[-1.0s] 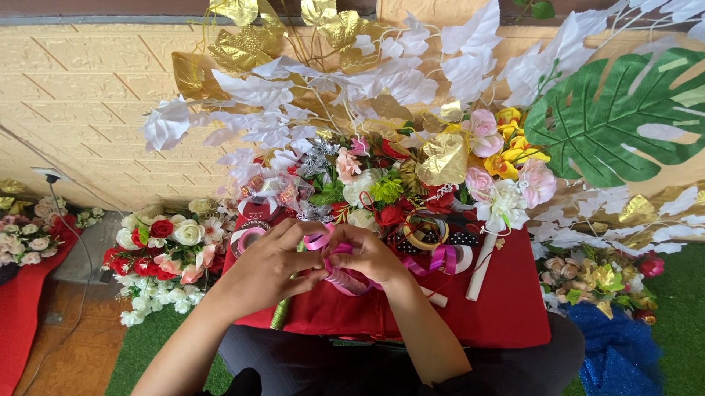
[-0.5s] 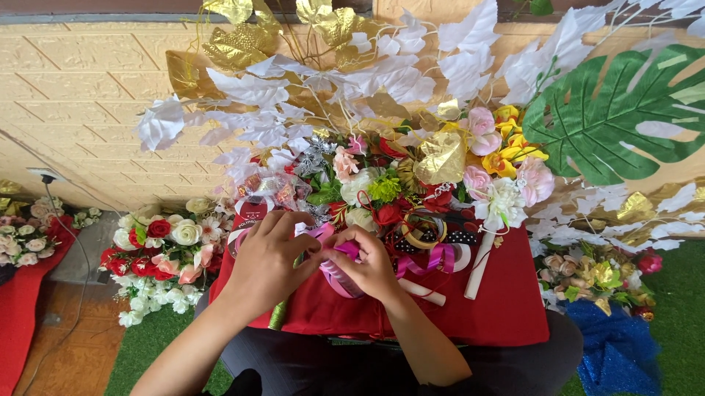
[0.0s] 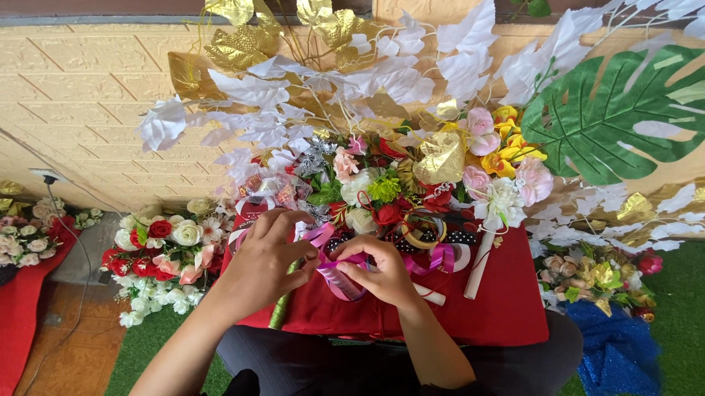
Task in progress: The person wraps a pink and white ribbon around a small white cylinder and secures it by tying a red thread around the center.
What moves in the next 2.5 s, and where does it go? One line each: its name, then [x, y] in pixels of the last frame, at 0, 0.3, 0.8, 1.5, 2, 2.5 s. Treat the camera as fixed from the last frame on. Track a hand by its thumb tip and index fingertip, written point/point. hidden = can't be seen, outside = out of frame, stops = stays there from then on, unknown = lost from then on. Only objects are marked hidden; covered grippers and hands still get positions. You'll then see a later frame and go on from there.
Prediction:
left hand: [312, 265]/[308, 259] [312, 274]/[313, 268] [325, 271]/[322, 262] [315, 270]/[313, 261] [325, 278]/[328, 267] [316, 278]/[327, 279]
right hand: [337, 266]/[338, 261] [336, 264]/[338, 257] [334, 261]/[335, 255] [337, 278]/[339, 276] [342, 272]/[344, 267] [335, 267]/[333, 263]

